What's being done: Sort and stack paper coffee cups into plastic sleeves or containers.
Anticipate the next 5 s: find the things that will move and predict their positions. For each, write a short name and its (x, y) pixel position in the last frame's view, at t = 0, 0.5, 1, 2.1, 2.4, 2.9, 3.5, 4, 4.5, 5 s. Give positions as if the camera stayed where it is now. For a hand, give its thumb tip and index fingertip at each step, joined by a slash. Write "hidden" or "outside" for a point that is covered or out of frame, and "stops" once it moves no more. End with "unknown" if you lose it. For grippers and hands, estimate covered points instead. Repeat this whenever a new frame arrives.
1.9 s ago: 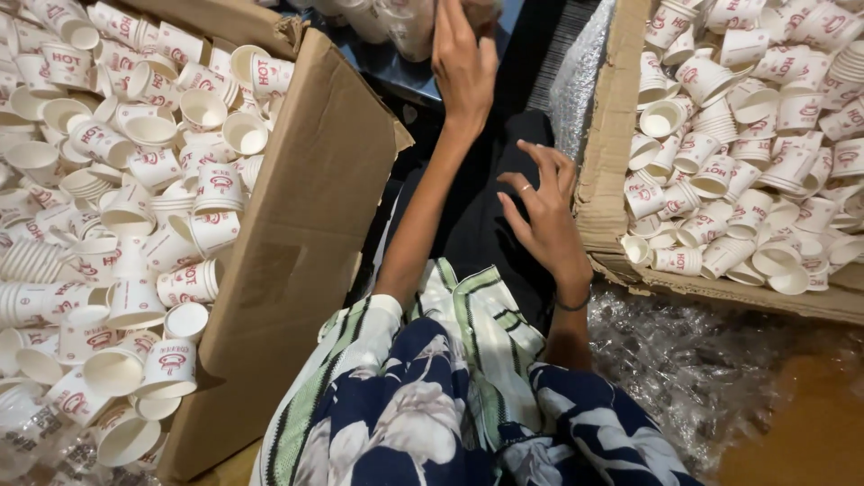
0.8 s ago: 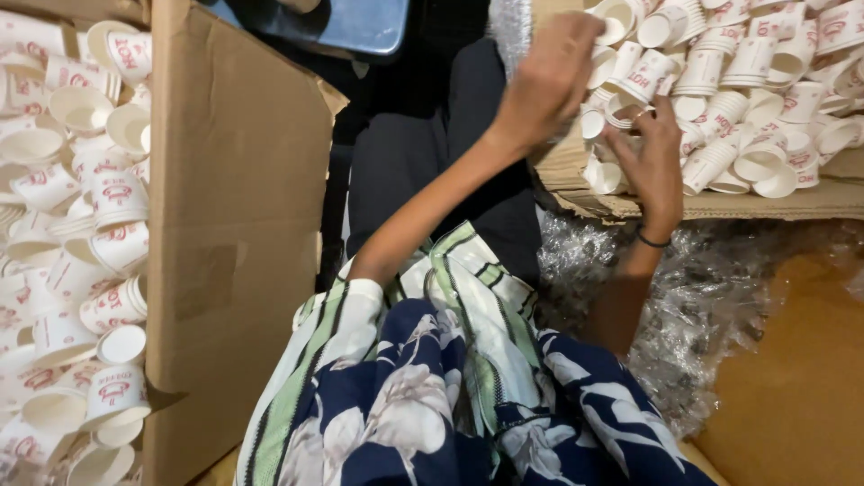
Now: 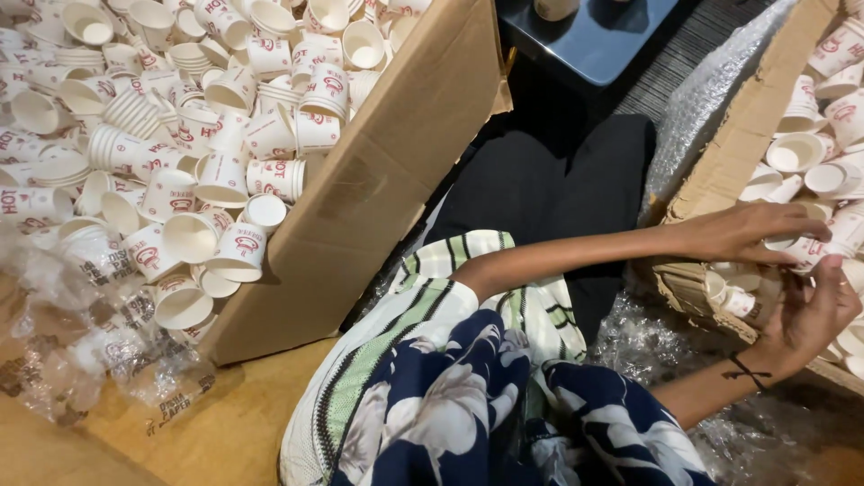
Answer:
stack of white paper cups: (799, 251) (787, 252) (789, 253) (783, 266) (777, 247) (778, 240) (781, 265) (771, 293) (759, 304) (758, 300)
white paper cup with red print: hidden hidden hidden hidden hidden hidden (760, 312) (795, 321) hidden hidden
left hand: (794, 261)/(827, 234) (776, 277)/(815, 229) (782, 277)/(822, 220) (775, 283)/(807, 238) (775, 262)/(800, 222) (794, 263)/(810, 224) (789, 290)/(822, 243) (773, 324)/(806, 284) (741, 321)/(804, 302) (754, 319)/(804, 297)
right hand: (837, 269)/(813, 261) (809, 270)/(810, 255) (808, 280)/(824, 262) (797, 267)/(814, 264) (775, 269)/(806, 244) (756, 265)/(788, 261) (777, 313)/(788, 307) (814, 314)/(838, 323) (789, 325)/(799, 316) (849, 362)/outside

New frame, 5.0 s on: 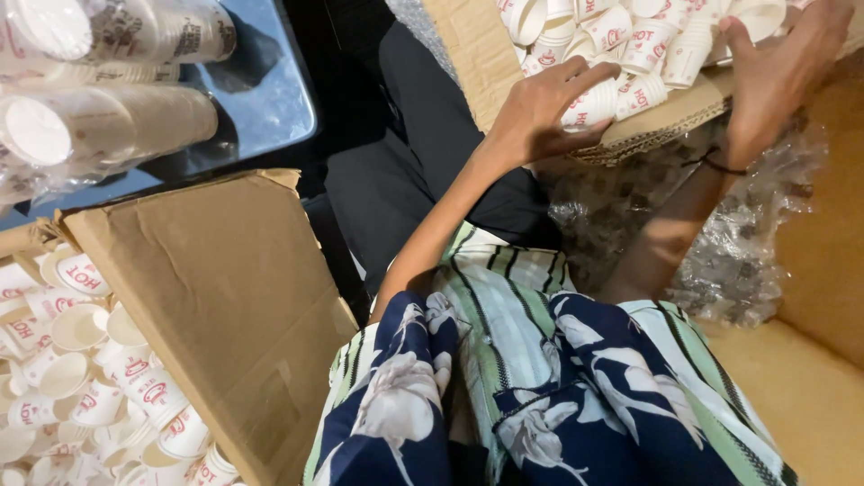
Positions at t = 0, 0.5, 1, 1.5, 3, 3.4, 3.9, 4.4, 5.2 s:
stack of white paper cups: (589, 105) (597, 105) (590, 103) (606, 101) (515, 116) (480, 138) (474, 143) (479, 139) (504, 143)
white paper cup with red print: hidden outside (774, 3) (655, 84) hidden hidden hidden hidden hidden
white paper cup with red print: hidden hidden hidden hidden hidden hidden (587, 83) (602, 55) (492, 158)
left hand: (605, 120)/(614, 66) (616, 124)/(619, 64) (610, 122)/(600, 55) (619, 129)/(614, 46) (545, 130)/(520, 68) (512, 152)/(509, 74) (499, 141)/(510, 108) (499, 141)/(514, 99) (525, 143)/(516, 63)
right hand: (734, 27)/outside (758, 20)/outside (802, 21)/outside (676, 91)/(697, 39) (703, 62)/(680, 66) (518, 134)/(513, 132) unknown

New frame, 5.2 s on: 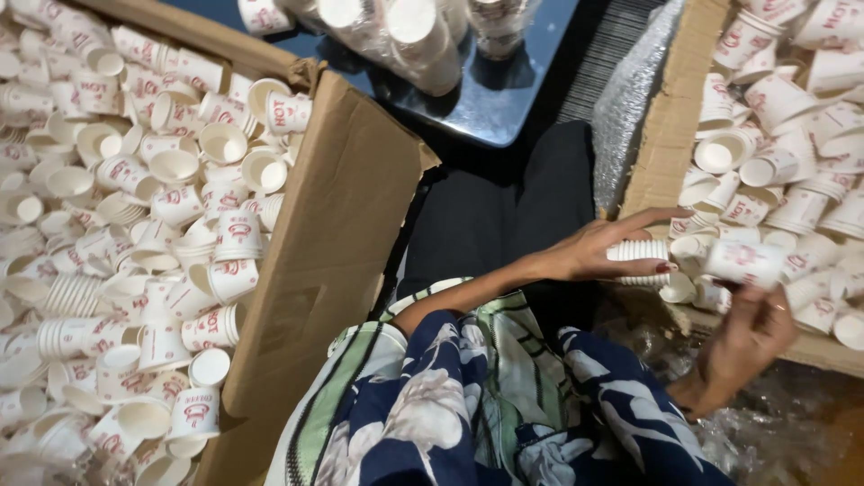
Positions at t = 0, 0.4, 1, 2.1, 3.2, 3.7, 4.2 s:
stack of white paper cups: (639, 261) (636, 265) (616, 253) (613, 268) (620, 257) (612, 253) (616, 271)
left hand: (660, 272)/(687, 218) (654, 275)/(687, 232) (632, 240)/(665, 228) (637, 270)/(662, 213) (640, 248)/(664, 243) (636, 240)/(653, 231) (634, 279)/(660, 232)
right hand: (756, 283)/(747, 274) (678, 296)/(670, 271) (660, 268)/(677, 248) (647, 284)/(675, 235) (673, 266)/(718, 263) (711, 267)/(748, 260) (765, 296)/(808, 274)

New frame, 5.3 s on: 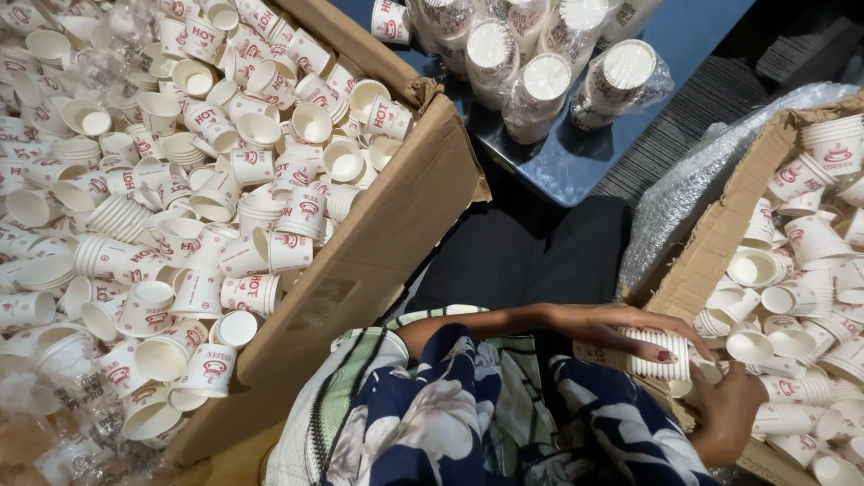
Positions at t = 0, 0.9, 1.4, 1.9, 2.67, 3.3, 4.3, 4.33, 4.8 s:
stack of white paper cups: (644, 352) (642, 342) (640, 344) (636, 342) (637, 372) (638, 354) (615, 354) (616, 354) (627, 344)
left hand: (658, 355)/(699, 351) (663, 345)/(701, 338) (658, 345)/(691, 336) (659, 349)/(696, 324) (649, 375)/(698, 363) (657, 357)/(693, 339) (621, 354)/(676, 337) (623, 355)/(677, 338) (628, 346)/(680, 331)

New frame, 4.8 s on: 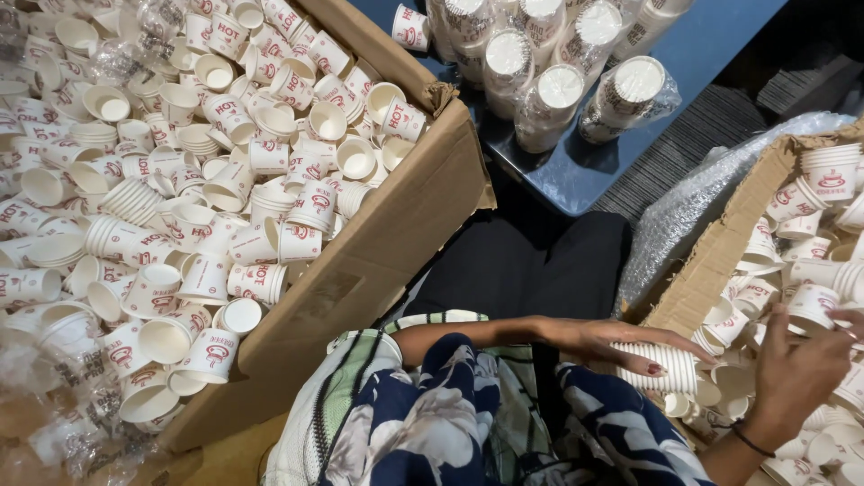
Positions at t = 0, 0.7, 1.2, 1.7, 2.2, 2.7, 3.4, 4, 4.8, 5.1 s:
stack of white paper cups: (645, 367) (644, 368) (625, 356) (637, 360) (615, 368) (604, 328) (578, 330) (566, 321) (566, 312) (574, 309)
white paper cup with red print: (811, 308) (723, 377) hidden hidden hidden hidden hidden hidden hidden hidden
few nested white paper cups: hidden hidden hidden (737, 332) (699, 363) hidden hidden hidden hidden hidden
left hand: (648, 369)/(700, 358) (646, 377)/(699, 338) (631, 357)/(670, 329) (643, 365)/(680, 330) (628, 379)/(672, 325) (619, 303)/(641, 301) (617, 316)/(618, 340) (598, 329)/(605, 338) (599, 322)/(593, 336) (597, 316)/(597, 331)
right hand: (778, 325)/(813, 331) (761, 390)/(762, 369) (734, 342)/(780, 320) (711, 344)/(753, 323) (706, 372)/(720, 347) (663, 324)/(658, 292) (736, 377)/(762, 357) (609, 353)/(624, 307) (603, 347)/(613, 299) (612, 343)/(627, 298)

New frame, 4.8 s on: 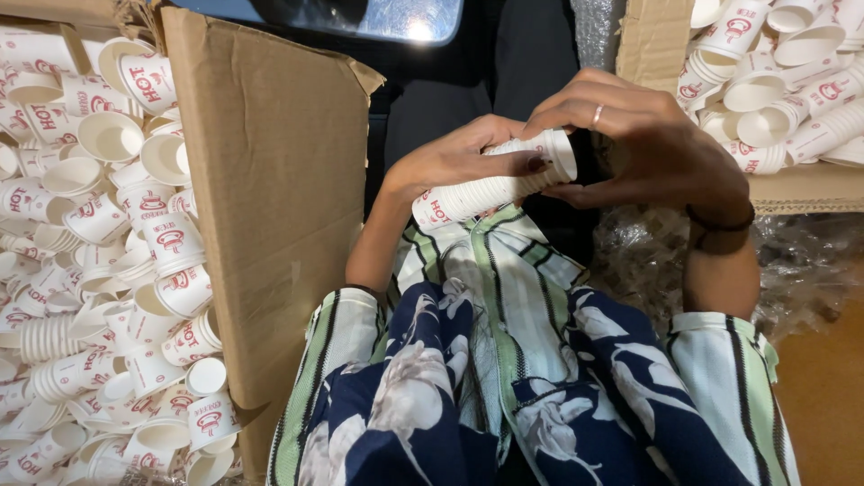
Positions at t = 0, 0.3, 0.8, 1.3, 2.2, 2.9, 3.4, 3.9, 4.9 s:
left hand: (539, 162)/(548, 175) (530, 160)/(548, 167) (537, 167)/(562, 105) (539, 165)/(554, 97) (541, 157)/(562, 121) (520, 151)/(541, 116) (526, 151)/(541, 108) (527, 151)/(547, 108) (531, 155)/(543, 87)
right hand: (554, 196)/(529, 138) (558, 190)/(542, 128) (539, 200)/(516, 144) (538, 197)/(515, 139) (537, 197)/(514, 129) (534, 182)/(523, 130) (526, 187)/(512, 127) (533, 187)/(523, 130) (520, 187)/(500, 136)

